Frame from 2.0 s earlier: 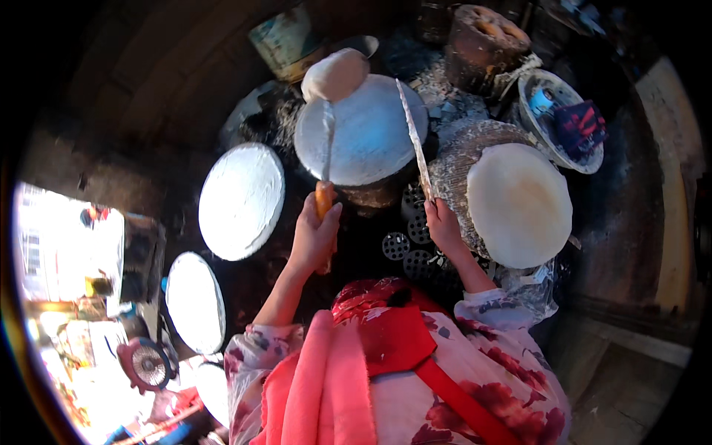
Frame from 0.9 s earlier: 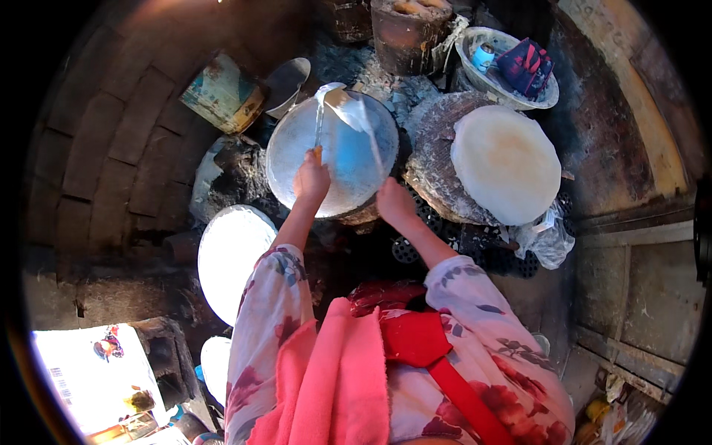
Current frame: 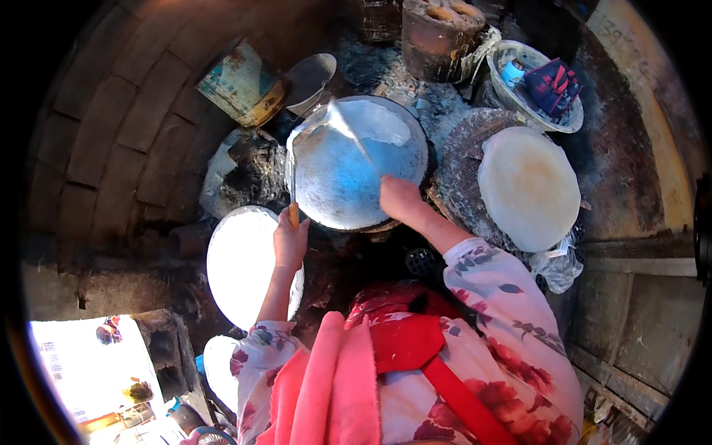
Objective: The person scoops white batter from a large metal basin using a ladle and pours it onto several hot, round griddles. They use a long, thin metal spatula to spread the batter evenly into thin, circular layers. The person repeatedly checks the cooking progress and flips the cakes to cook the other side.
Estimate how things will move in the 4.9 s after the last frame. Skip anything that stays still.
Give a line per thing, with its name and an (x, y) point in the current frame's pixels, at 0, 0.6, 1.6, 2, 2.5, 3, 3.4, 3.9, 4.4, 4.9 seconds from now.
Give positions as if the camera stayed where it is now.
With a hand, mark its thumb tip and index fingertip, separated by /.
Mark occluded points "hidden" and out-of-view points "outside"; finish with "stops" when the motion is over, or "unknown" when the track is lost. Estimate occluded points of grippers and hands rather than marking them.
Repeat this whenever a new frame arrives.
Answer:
metal ladle with orange handle: (294, 184) (274, 234) (281, 242) (336, 266) (293, 237) (302, 250) (309, 254) (320, 256) (326, 258) (321, 262)
long thin metal spatula: (360, 147) (364, 119) (347, 173) (422, 205) (347, 224) (404, 188) (411, 173) (393, 119) (390, 168) (390, 150)
left hand: (306, 220)/(290, 208) (294, 265)/(287, 260) (300, 270)/(297, 268) (354, 307)/(335, 293) (326, 280)/(318, 268) (327, 287)/(326, 278) (326, 288)/(329, 282) (333, 291)/(338, 288) stops
right hand: (391, 189)/(393, 186) (402, 159)/(402, 158) (402, 173)/(400, 172) (479, 218)/(483, 214) (389, 254)/(396, 256) (433, 234)/(437, 237) (444, 217)/(448, 222) (422, 148)/(427, 156) (430, 198)/(432, 198) (423, 179)/(425, 179)

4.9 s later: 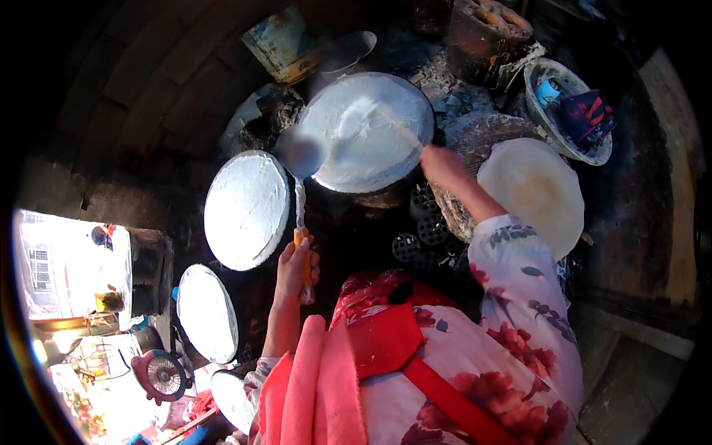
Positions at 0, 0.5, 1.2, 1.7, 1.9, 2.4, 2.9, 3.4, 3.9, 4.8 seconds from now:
metal ladle with orange handle: (300, 208) (306, 190) (285, 206) (261, 233) (238, 282) (249, 399) (282, 438) (276, 441) (273, 444) outside
long thin metal spatula: (398, 127) (391, 143) (317, 170) (332, 191) (385, 127) (360, 180) (322, 248) (301, 275) (267, 287) (213, 320)
left hand: (304, 239)/(311, 239) (314, 212)/(315, 218) (287, 228)/(303, 225) (254, 263)/(272, 248) (240, 316)/(252, 301) (263, 415)/(263, 405) outside/(297, 442) outside outside outside
right hand: (424, 161)/(426, 163) (422, 191)/(426, 192) (357, 220)/(366, 220) (388, 205)/(395, 204) (402, 169)/(408, 172) (397, 196)/(405, 198) (322, 280)/(319, 278) (268, 290)/(268, 291) (242, 294)/(239, 296) (249, 312)/(243, 310)

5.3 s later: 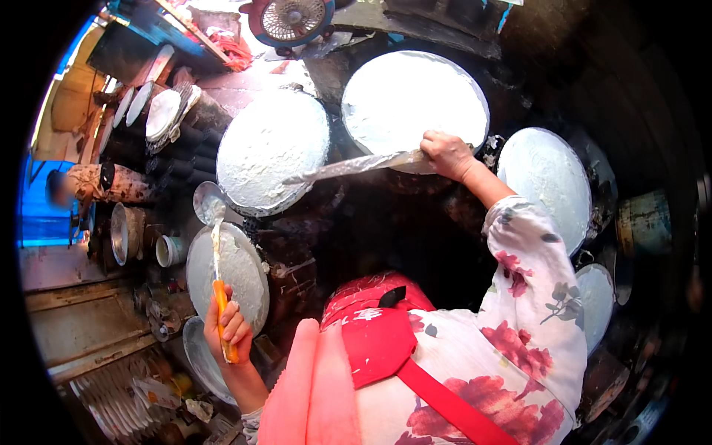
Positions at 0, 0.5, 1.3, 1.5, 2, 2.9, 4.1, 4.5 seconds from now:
metal ladle with orange handle: (217, 264) (226, 259) (386, 276) (400, 292) (426, 296) (220, 395) (249, 367) (212, 393)
long thin metal spatula: (362, 165) (328, 80) outside outside outside (302, 224) (354, 276) (314, 264)
thin round white pancake: (415, 109) (389, 115) outside outside outside hidden hidden hidden
left hand: (211, 300)/(228, 286) (219, 295)/(236, 284) (336, 269)/(355, 289) (354, 286)/(369, 308) (384, 299)/(402, 316) (236, 413)/(237, 403) (257, 377)/(263, 378) (222, 405)/(221, 404)
right hand: (430, 151)/(429, 148) (434, 132)/(439, 127) outside outside outside (351, 246)/(365, 244) (387, 319)/(397, 323) (352, 307)/(359, 312)

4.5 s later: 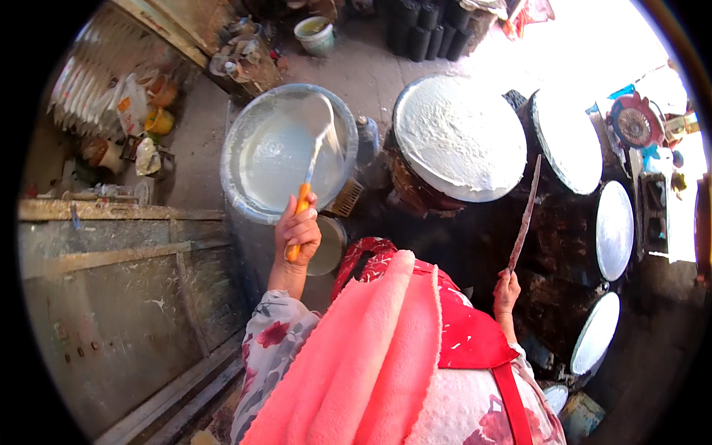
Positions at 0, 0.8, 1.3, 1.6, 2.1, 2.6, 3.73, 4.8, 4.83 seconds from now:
metal ladle with orange handle: (310, 172) (218, 162) (323, 83) (524, 93) (633, 253) (620, 243) (610, 191) stops
long thin metal spatula: (525, 220) (512, 203) (541, 224) (576, 254) (595, 284) (608, 264) (615, 238) (616, 231) (619, 235)
left hand: (292, 197)/(307, 197) (239, 189)/(242, 193) (301, 119)/(327, 114) (514, 121)/(506, 124) (626, 259)/(620, 258) (605, 246)/(614, 235) (595, 205)/(600, 191) (591, 215)/(592, 202) (591, 215)/(592, 202)
right hand: (507, 270)/(500, 277) (496, 254)/(489, 262) (517, 268)/(508, 272) (548, 282)/(540, 280) (580, 292)/(577, 290) (590, 271)/(589, 273) (602, 266)/(600, 265) (610, 266)/(608, 265) (613, 265)/(611, 265)

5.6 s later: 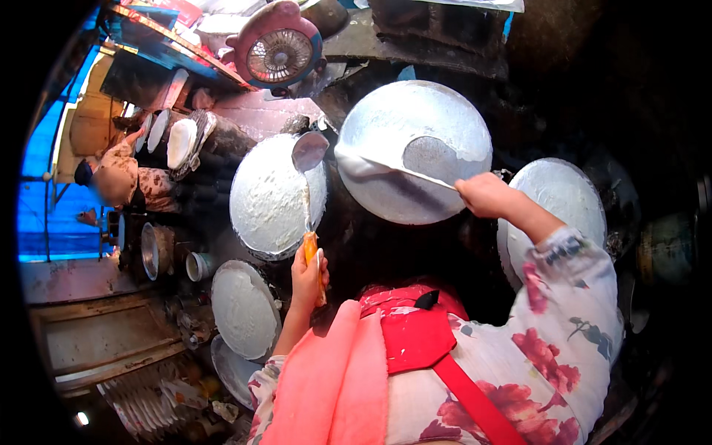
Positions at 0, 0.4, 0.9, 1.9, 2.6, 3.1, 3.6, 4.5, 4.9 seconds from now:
metal ladle with orange handle: (308, 211) (347, 247) (305, 231) (351, 212) (359, 206) (344, 206) (341, 212) (296, 218) (266, 242)
long thin metal spatula: (409, 174) (482, 213) (429, 212) (463, 199) (448, 189) (442, 184) (455, 189) (405, 171) (377, 206)
left hand: (321, 252)/(317, 240) (341, 294)/(337, 273) (308, 275)/(309, 257) (343, 250)/(350, 240) (353, 238)/(359, 233) (343, 234)/(346, 235) (341, 236)/(346, 235) (274, 245)/(301, 238) (252, 267)/(272, 262)
right hand: (468, 195)/(468, 194) (502, 278)/(504, 277) (430, 266)/(427, 272) (468, 253)/(469, 259) (450, 227)/(454, 232) (461, 219)/(465, 224) (443, 235)/(447, 241) (443, 218)/(445, 219) (429, 241)/(434, 243)

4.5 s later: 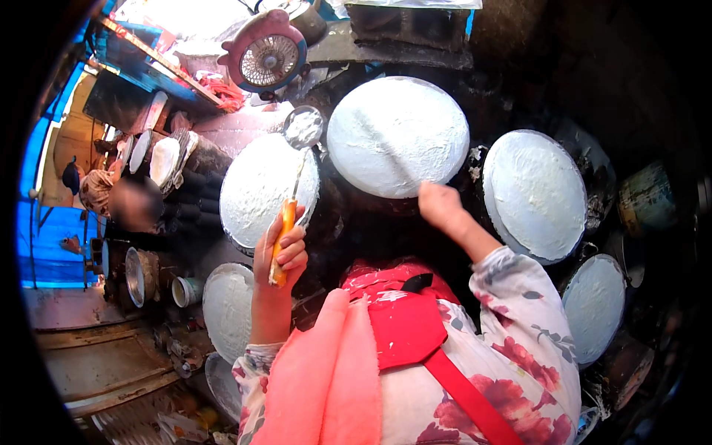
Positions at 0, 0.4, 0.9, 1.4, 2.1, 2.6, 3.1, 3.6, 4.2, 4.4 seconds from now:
metal ladle with orange handle: (296, 189) (265, 220) (246, 233) (248, 243) (326, 280) (374, 297) (450, 276) (495, 278) (495, 296) (502, 298)
long thin metal spatula: (389, 154) (366, 190) (451, 181) (385, 221) (491, 187) (560, 139) hidden outside outside outside
thin round white pancake: (535, 194) (535, 194) (535, 194) (535, 194) (539, 197) (546, 172) (632, 329) (516, 430) (520, 444) (507, 431)
left hand: (274, 218)/(301, 208) (250, 248)/(271, 239) (231, 258)/(252, 248) (231, 266)/(251, 261) (298, 299)/(320, 302) (346, 321)/(367, 321) (409, 295)/(429, 299) (470, 268)/(485, 282) (464, 290)/(476, 305) (471, 291)/(482, 307)
right hand: (429, 192)/(431, 194) (420, 217)/(424, 218) (444, 227)/(449, 233) (418, 262)/(426, 264) (507, 232)/(511, 231) (559, 195)/(558, 196) (649, 380)/(650, 375) outside outside outside

